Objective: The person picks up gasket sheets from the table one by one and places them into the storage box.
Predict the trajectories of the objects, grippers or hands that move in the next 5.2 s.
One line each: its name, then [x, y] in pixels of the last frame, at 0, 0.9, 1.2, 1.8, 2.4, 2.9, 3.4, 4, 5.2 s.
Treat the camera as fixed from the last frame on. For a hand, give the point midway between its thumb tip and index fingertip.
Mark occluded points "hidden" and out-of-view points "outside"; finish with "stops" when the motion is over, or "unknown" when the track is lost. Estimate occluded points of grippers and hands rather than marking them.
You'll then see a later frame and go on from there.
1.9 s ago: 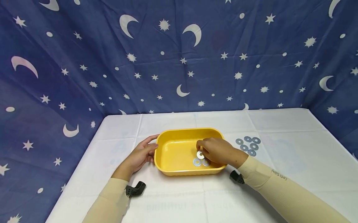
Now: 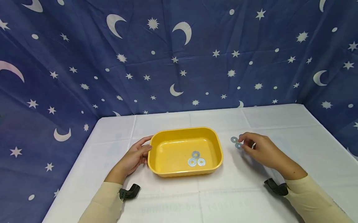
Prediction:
right hand: [240, 145] [244, 148] [245, 149] [246, 150] [246, 151] [246, 153] [247, 152] [246, 153] [246, 149]

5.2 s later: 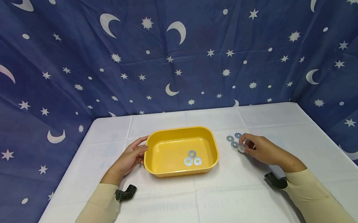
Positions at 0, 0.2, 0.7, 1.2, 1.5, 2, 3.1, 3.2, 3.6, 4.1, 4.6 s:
silver metal washer: [242, 148] [241, 148] [237, 145] [229, 140] [222, 139] [210, 139] [194, 144] [193, 144] [192, 146] stops
right hand: [241, 148] [240, 147] [236, 144] [229, 140] [222, 138] [210, 139] [193, 143] [192, 144] [190, 145] stops

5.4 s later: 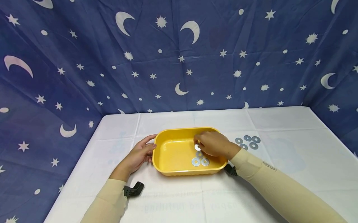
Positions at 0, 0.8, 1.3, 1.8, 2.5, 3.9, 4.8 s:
right hand: [197, 145] [199, 141] [213, 141] [228, 139] [238, 137] [241, 145] [242, 147]

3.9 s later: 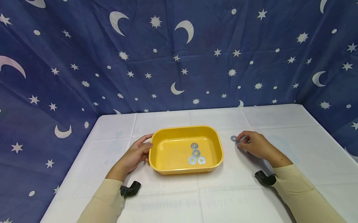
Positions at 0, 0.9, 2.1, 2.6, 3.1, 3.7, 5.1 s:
silver metal washer: [238, 144] [239, 144] [238, 144] [237, 144] [237, 144] [234, 144] [225, 145]
right hand: [236, 143] [237, 145] [237, 145] [236, 145] [236, 145] [234, 144] [225, 145]

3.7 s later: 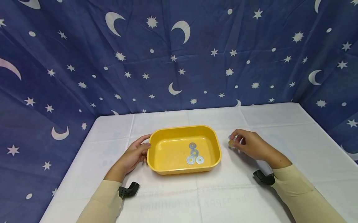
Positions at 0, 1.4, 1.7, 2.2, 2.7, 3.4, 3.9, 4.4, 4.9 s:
silver metal washer: [232, 144] [223, 145] [217, 143] [204, 144] [196, 142] [185, 142] [184, 146] [185, 151] [184, 151]
right hand: [231, 143] [223, 144] [216, 143] [204, 144] [194, 142] [184, 141] [182, 145] [183, 150] [183, 150]

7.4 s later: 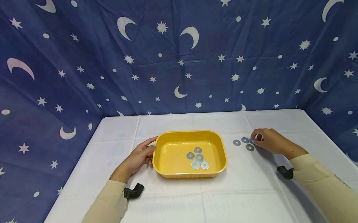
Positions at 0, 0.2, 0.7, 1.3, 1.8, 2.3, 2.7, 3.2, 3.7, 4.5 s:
silver metal washer: [253, 141] [253, 141] [253, 141] [253, 141] [254, 141] [253, 141] [253, 142] [250, 142] [233, 140] [201, 139]
right hand: [252, 142] [252, 142] [252, 142] [252, 142] [252, 141] [253, 141] [253, 141] [248, 140] [232, 137] [200, 136]

